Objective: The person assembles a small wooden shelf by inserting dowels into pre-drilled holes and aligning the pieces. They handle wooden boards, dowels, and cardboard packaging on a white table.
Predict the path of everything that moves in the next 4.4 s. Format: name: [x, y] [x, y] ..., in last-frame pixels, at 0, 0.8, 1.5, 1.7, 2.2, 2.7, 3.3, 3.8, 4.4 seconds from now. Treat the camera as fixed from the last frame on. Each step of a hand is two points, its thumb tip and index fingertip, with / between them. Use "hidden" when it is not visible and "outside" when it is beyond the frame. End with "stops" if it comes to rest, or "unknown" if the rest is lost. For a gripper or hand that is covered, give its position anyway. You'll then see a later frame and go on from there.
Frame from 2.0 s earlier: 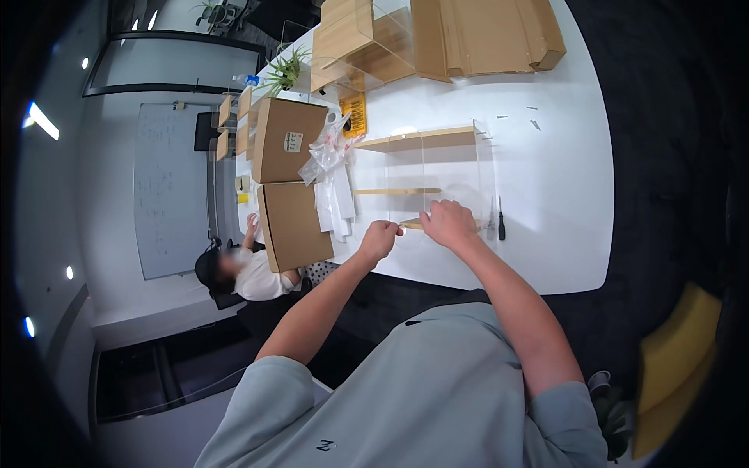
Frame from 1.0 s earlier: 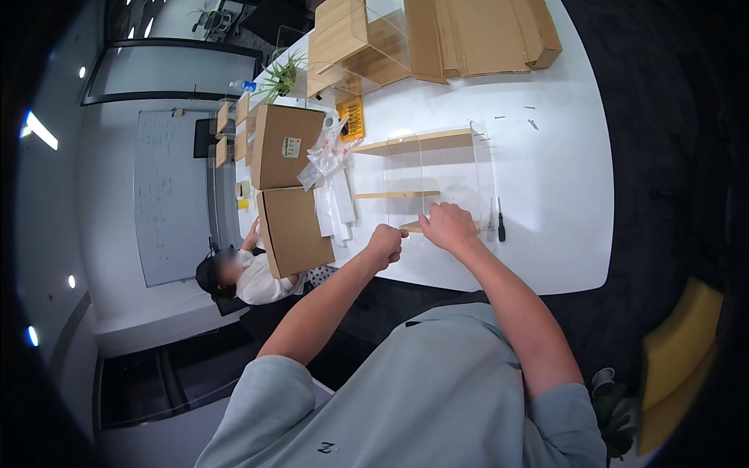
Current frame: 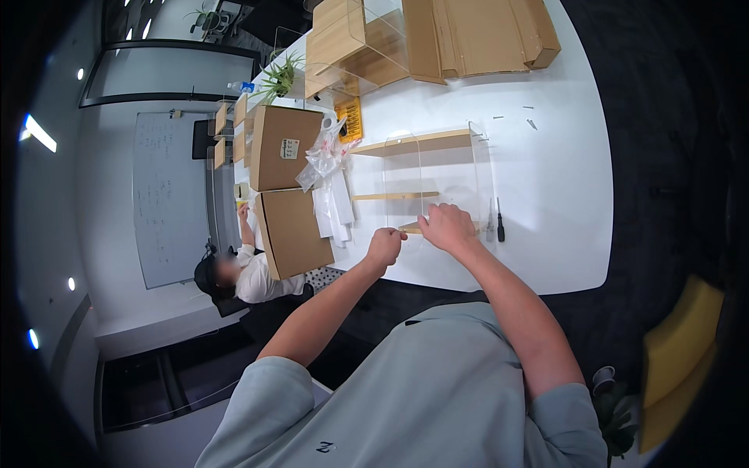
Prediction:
left hand: [396, 234]/[405, 239] [397, 237]/[393, 237] [392, 230]/[388, 231] [392, 230]/[395, 236] [398, 232]/[404, 239] [392, 239]/[389, 238] [395, 232]/[396, 241] [398, 234]/[404, 238] [396, 244]/[393, 240]
right hand: [423, 220]/[436, 221] [423, 219]/[436, 220] [424, 220]/[435, 220] [423, 220]/[436, 221] [424, 220]/[436, 220] [424, 219]/[436, 222] [423, 219]/[436, 222] [423, 219]/[437, 221] [407, 233]/[417, 228]

